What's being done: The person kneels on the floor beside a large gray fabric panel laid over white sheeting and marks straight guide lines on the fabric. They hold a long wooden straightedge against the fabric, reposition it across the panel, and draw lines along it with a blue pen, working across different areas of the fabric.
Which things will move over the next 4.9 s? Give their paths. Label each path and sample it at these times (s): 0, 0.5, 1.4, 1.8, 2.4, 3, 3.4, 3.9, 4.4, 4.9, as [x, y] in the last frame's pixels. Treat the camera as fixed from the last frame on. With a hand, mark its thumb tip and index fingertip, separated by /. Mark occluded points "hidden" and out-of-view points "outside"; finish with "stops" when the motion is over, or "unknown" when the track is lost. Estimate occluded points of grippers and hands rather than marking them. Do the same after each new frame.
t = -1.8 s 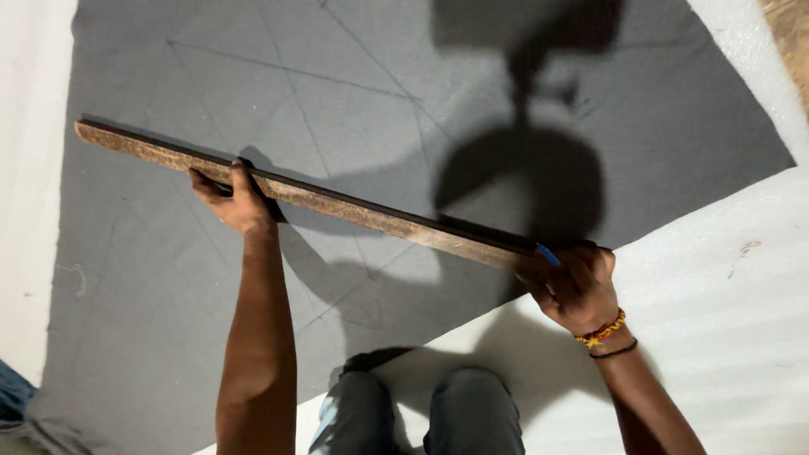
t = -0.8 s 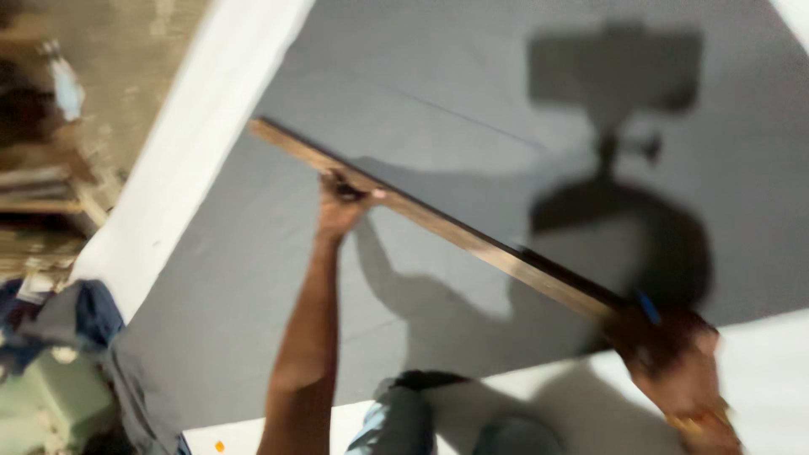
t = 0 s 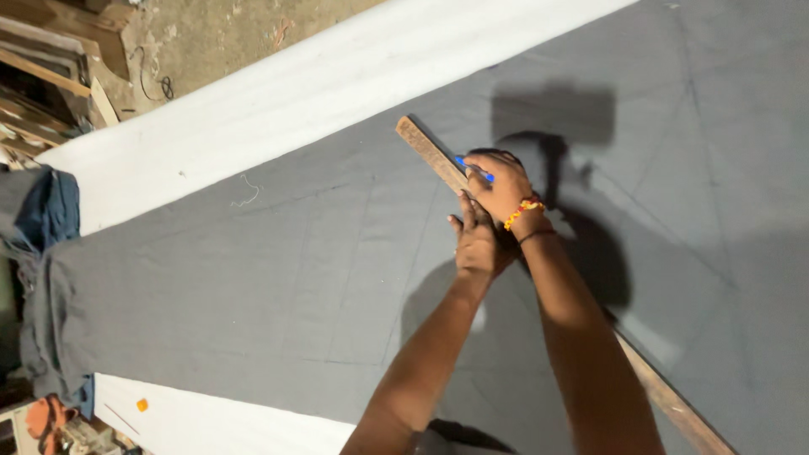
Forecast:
long wooden straightedge: [556, 281] [539, 276] [548, 280] [527, 260] [540, 265] [462, 294] [461, 289] [443, 281] stops
blue pen: [475, 171] [512, 223] [473, 166] [565, 260] outside [600, 445] [606, 444] outside [593, 454] [606, 454]
left hand: [526, 238]/[493, 193] [521, 239]/[503, 206] [525, 240]/[496, 206] [531, 256]/[507, 213] [534, 231]/[468, 201] [444, 251]/[396, 225] [443, 248]/[394, 222] [433, 250]/[386, 224] [425, 252]/[381, 224] [450, 279]/[393, 222]
right hand: [470, 172]/[466, 158] [507, 224]/[507, 213] [470, 168]/[465, 162] [556, 273]/[555, 261] [689, 449]/[714, 435] [574, 442]/[584, 426] [581, 447]/[586, 429] [569, 451]/[579, 442] [564, 448]/[574, 439] outside/[587, 440]

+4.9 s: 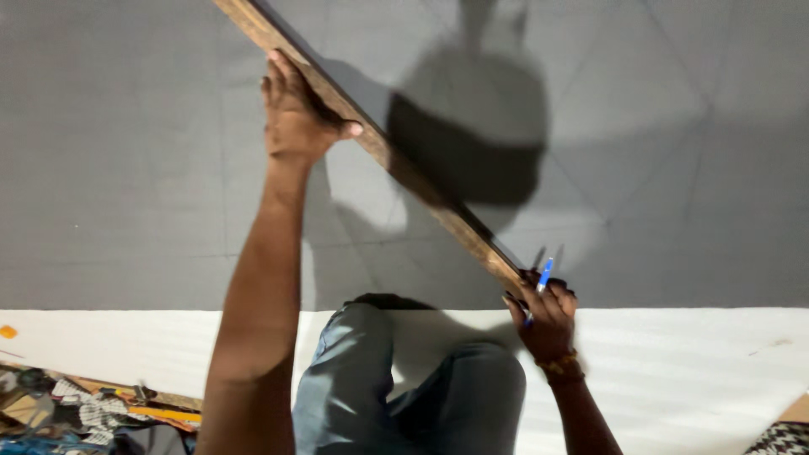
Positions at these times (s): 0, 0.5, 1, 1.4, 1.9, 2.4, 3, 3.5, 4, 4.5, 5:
long wooden straightedge: [367, 136] [374, 110] [378, 103] [398, 144] [374, 128] [378, 123] [394, 111] [289, 136] [295, 146] [303, 163] [282, 158]
blue pen: [540, 289] [389, 54] outside [478, 208] [401, 99] [396, 92] [557, 266] [446, 280] [440, 288] [434, 288] [423, 281]
left hand: [369, 128]/[268, 41] [403, 128]/[317, 52] [410, 132]/[332, 59] [410, 140]/[320, 68] [404, 118]/[317, 34] [415, 129]/[335, 58] [397, 87]/[307, 45] [287, 107]/[211, 72] [288, 107]/[208, 72] [281, 110]/[197, 70] [260, 101]/[171, 54]
right hand: [511, 298]/[523, 281] [381, 58]/[375, 37] outside [480, 216]/[463, 194] [393, 112]/[410, 115] [392, 98]/[387, 90] [522, 278]/[539, 262] [429, 285]/[433, 272] [424, 293]/[426, 282] [414, 294]/[420, 278] [410, 290]/[409, 272]

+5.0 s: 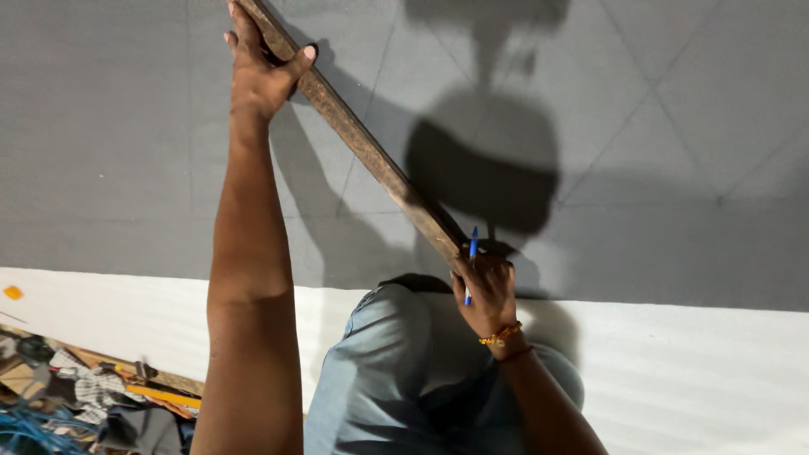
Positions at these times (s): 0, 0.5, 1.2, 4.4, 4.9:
long wooden straightedge: [335, 111] [336, 106] [379, 106] hidden hidden
blue pen: [470, 265] [471, 257] [476, 184] hidden hidden
left hand: [318, 49]/outside [327, 74]/outside [364, 97]/[282, 4] [408, 143]/[351, 103] [411, 221]/[349, 176]
right hand: [454, 275]/[457, 253] [456, 268]/[458, 250] [471, 192]/[458, 167] unknown

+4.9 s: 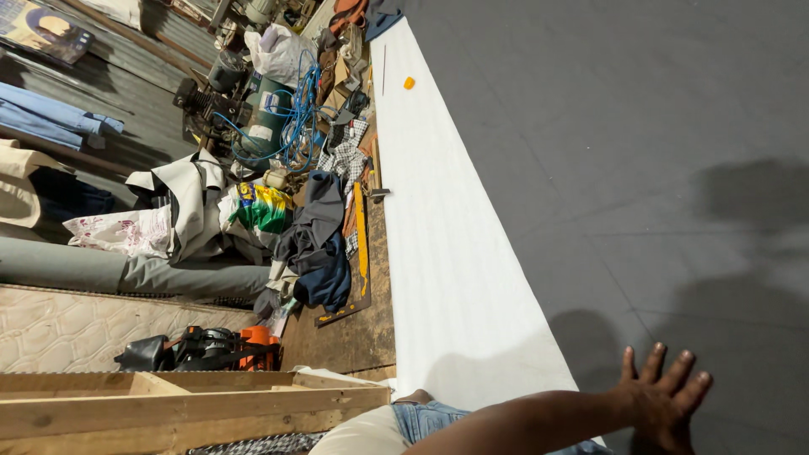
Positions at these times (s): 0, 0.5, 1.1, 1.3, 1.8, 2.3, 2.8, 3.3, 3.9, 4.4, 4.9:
long wooden straightedge: hidden outside outside [779, 324] [743, 292] [757, 274] [719, 311] [695, 294] [691, 287] [710, 272] [726, 261]
blue pen: hidden hidden outside outside outside [691, 454] outside [646, 454] [650, 450] [654, 451] [660, 453]
left hand: outside/[714, 375] [689, 433]/[704, 369] outside/[684, 369] [682, 410]/[677, 349] [789, 300]/[781, 231] [795, 279]/[802, 218] [780, 274]/[791, 213] [760, 255]/[772, 197] [771, 250]/[785, 190] [780, 250]/[785, 186] [773, 253]/[778, 195]

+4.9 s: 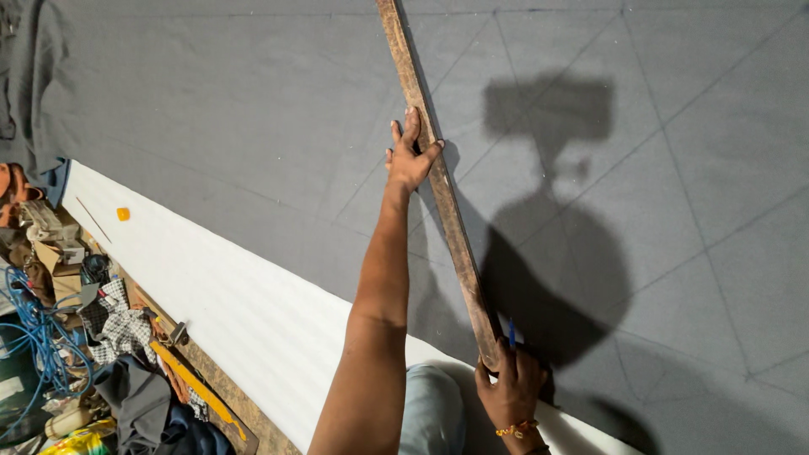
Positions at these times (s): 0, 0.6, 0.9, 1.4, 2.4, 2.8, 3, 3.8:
long wooden straightedge: [436, 171] [447, 173] [452, 166] [458, 161] [456, 170] [454, 158] [458, 179] [417, 145]
blue pen: [512, 339] [526, 350] [539, 284] [445, 28] [499, 168] [437, 32] [474, 145] [490, 324]
left hand: [444, 147]/[415, 108] [451, 190]/[429, 112] [459, 190]/[436, 115] [464, 185]/[444, 122] [464, 194]/[444, 127] [466, 197]/[446, 128] [466, 196]/[446, 128] [438, 161]/[398, 115]
right hand: [483, 358]/[501, 339] [490, 367]/[513, 345] [511, 292]/[527, 263] [432, 25]/[432, 20] [478, 170]/[487, 175] [424, 28]/[426, 26] [468, 146]/[470, 143] [465, 336]/[478, 307]

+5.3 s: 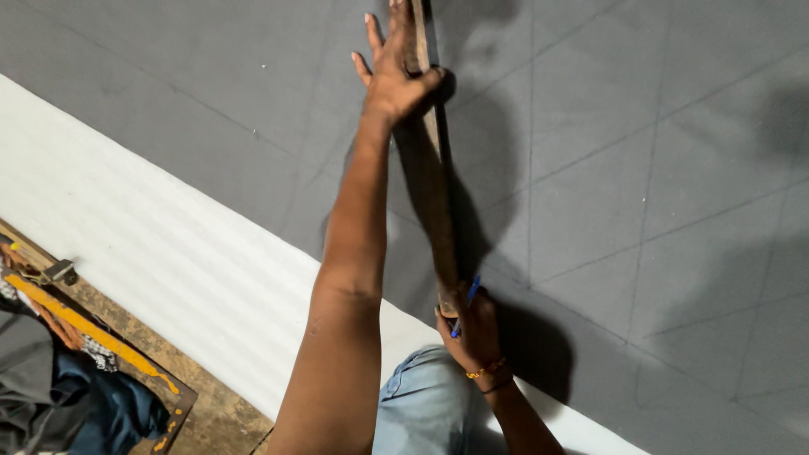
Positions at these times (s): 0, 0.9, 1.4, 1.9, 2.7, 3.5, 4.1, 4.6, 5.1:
long wooden straightedge: [420, 101] [411, 119] [410, 129] [404, 129] [407, 115] [408, 79] [415, 88] [414, 87] [419, 80]
blue pen: [465, 307] [442, 299] [512, 363] [527, 356] [524, 353] [441, 295] [446, 301] [447, 304] [500, 93]
right hand: [436, 314]/[449, 285] [416, 311]/[428, 285] [485, 366]/[499, 347] [501, 356]/[517, 340] [499, 354]/[513, 340] [437, 297]/[424, 282] [441, 308]/[431, 292] [434, 306]/[426, 291] [492, 94]/[487, 79]

